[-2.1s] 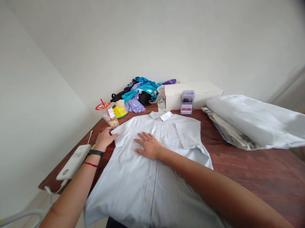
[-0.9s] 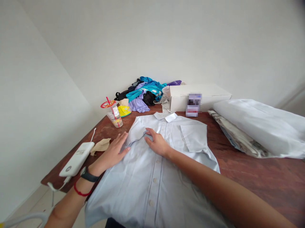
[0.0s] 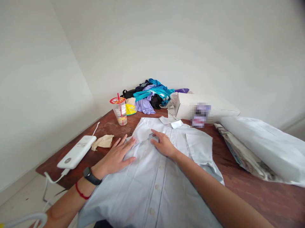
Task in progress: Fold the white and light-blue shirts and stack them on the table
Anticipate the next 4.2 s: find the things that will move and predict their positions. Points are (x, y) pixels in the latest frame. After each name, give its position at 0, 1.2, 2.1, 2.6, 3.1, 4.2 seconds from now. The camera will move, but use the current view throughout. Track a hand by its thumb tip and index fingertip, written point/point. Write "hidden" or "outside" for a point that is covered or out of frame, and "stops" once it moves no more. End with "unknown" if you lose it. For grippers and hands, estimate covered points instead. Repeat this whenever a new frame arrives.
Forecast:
left hand: (135, 158)/(137, 139) (135, 135)/(134, 127) (135, 132)/(136, 127) (136, 127)/(135, 123) (151, 128)/(148, 121) (127, 141)/(125, 135)

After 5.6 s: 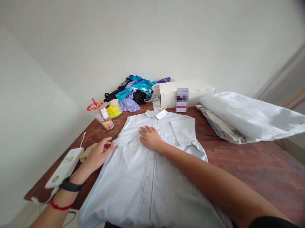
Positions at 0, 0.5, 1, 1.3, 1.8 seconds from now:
light-blue button-up shirt: (149, 166) (149, 168) (152, 172) (153, 178) (154, 184)
left hand: (116, 143)/(113, 138) (122, 142)/(114, 143) (112, 171)/(106, 150) (93, 216)/(88, 184) outside

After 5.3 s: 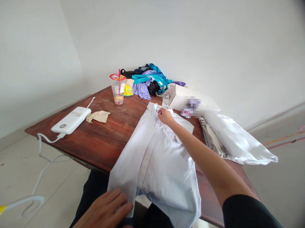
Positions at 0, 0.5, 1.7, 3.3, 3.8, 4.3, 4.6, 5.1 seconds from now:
light-blue button-up shirt: (158, 158) (161, 158) (159, 160) (156, 161) (162, 161) (164, 159) stops
left hand: (129, 216)/(132, 210) (140, 173)/(146, 154) (114, 207)/(136, 182) unknown
right hand: (159, 114)/(157, 114) (151, 126)/(153, 120) (152, 129)/(154, 123) (151, 131)/(153, 126) (154, 128)/(154, 126) stops

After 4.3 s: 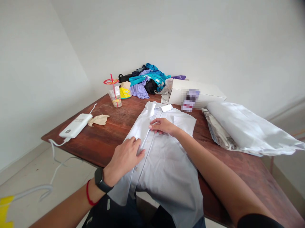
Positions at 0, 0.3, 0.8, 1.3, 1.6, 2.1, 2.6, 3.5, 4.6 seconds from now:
left hand: (141, 149)/(139, 147) (142, 146)/(142, 147) (143, 145)/(143, 143) (138, 155)/(142, 143) (138, 150)/(137, 152) (141, 155)/(143, 152) (145, 182)/(148, 153) (135, 197)/(139, 192) (125, 196)/(123, 205)

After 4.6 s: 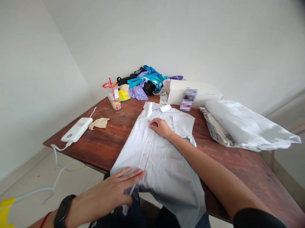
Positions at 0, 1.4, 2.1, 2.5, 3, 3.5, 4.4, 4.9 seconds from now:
light-blue button-up shirt: (161, 155) (159, 151) (160, 152) (160, 147) (158, 152) (159, 156) (152, 159) (148, 157)
left hand: (128, 197)/(127, 206) (157, 140)/(154, 126) (187, 156)/(186, 142) (203, 166)/(202, 147) (213, 214)/(212, 193) (205, 208)/(211, 213) (204, 196)/(197, 181) (158, 189)/(153, 192)
right hand: (150, 127)/(150, 126) (184, 118)/(188, 116) (190, 121)/(192, 113) (191, 119)/(191, 113) (189, 120)/(192, 114) (191, 136)/(195, 131) (172, 129)/(170, 129) (158, 128)/(159, 130)

